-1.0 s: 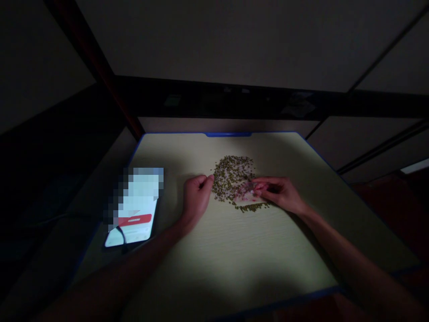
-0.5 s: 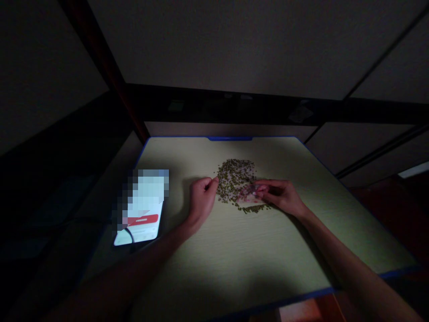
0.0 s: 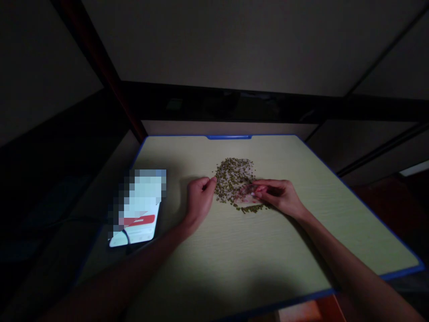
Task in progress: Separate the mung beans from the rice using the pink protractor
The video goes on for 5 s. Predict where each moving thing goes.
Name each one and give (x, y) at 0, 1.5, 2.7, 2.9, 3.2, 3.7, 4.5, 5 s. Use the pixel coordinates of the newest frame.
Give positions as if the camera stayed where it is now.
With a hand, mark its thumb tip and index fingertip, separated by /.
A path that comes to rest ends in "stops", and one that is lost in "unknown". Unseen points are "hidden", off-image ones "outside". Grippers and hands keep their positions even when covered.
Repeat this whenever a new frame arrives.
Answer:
pink protractor: (249, 197) (247, 195) (246, 191) (247, 191) (247, 194) (245, 193) (243, 191) (240, 192)

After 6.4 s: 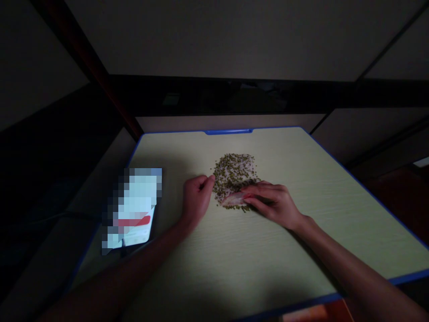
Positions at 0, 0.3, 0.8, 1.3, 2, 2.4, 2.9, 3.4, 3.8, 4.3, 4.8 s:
pink protractor: (235, 199) (234, 202) (236, 208) (286, 188) (280, 195) (261, 201) (250, 204) (252, 205) (251, 207) (244, 195) (240, 190)
small bunch of green mung beans: (244, 207) (243, 209) (244, 215) (251, 212) (251, 212) (249, 214) (245, 219) stops
right hand: (247, 200)/(236, 195) (247, 201)/(236, 198) (249, 206)/(240, 203) (297, 190)/(297, 177) (289, 200)/(290, 190) (270, 204)/(269, 194) (258, 206)/(254, 195) (263, 209)/(258, 196) (261, 210)/(257, 197) (254, 198)/(250, 187) (251, 190)/(243, 182)

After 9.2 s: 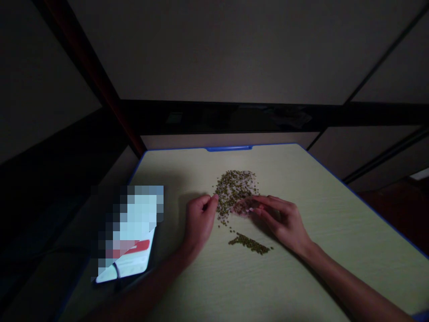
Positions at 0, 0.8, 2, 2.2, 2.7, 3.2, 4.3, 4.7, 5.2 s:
pink protractor: (245, 208) (242, 211) (243, 221) (243, 223) (245, 212) (245, 213) (241, 214) (243, 221) (241, 221)
right hand: (257, 209)/(249, 200) (253, 211)/(245, 203) (256, 219)/(246, 210) (255, 221)/(245, 212) (258, 212)/(250, 203) (256, 212)/(249, 202) (251, 212)/(243, 201) (252, 217)/(243, 207) (250, 218)/(242, 207)

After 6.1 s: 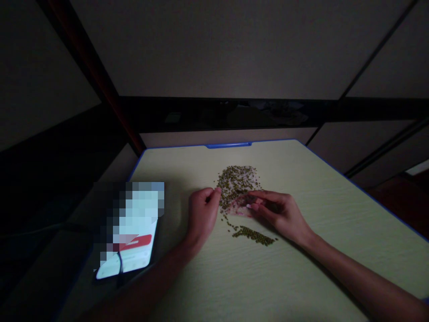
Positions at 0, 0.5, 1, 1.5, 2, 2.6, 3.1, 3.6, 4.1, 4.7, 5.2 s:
pink protractor: (242, 207) (240, 208) (236, 208) (233, 215) (233, 238) (213, 218) (224, 248) (238, 292) (267, 213) (261, 232) (245, 278)
small bunch of green mung beans: (255, 235) (255, 235) (255, 235) (255, 235) (247, 248) (251, 250) (250, 249) (258, 280) (268, 279) (268, 279) (267, 294)
left hand: (219, 189)/(212, 207) (220, 189)/(212, 207) (219, 188)/(213, 206) (218, 187)/(213, 207) (218, 188)/(213, 206) (194, 179)/(191, 196) (200, 180)/(195, 196) (202, 180)/(196, 196) stops
right hand: (252, 206)/(245, 196) (251, 207)/(243, 197) (248, 207)/(241, 196) (244, 213)/(234, 202) (243, 233)/(230, 225) (224, 215)/(213, 202) (233, 242)/(219, 232) (245, 280)/(227, 270) (279, 216)/(270, 202) (269, 235)/(259, 217) (250, 273)/(237, 258)

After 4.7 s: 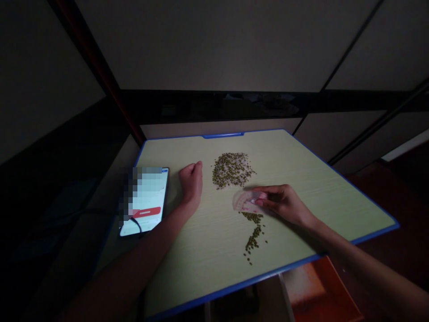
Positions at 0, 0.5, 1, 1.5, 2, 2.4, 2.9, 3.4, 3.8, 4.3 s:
pink protractor: (249, 202) (237, 233) (258, 214) (286, 216) (265, 223) (251, 229) (238, 218) (229, 241) (234, 260) (236, 269)
small bunch of green mung beans: (253, 234) (253, 244) (254, 251) (254, 251) (253, 249) (249, 254) (247, 260) (248, 260) (250, 272) (251, 277)
right hand: (255, 203)/(248, 192) (240, 229)/(230, 221) (269, 215)/(261, 203) (298, 223)/(295, 211) (275, 230)/(272, 216) (261, 233)/(257, 220) (250, 222)/(242, 208) (236, 234)/(222, 226) (240, 251)/(227, 243) (244, 261)/(231, 251)

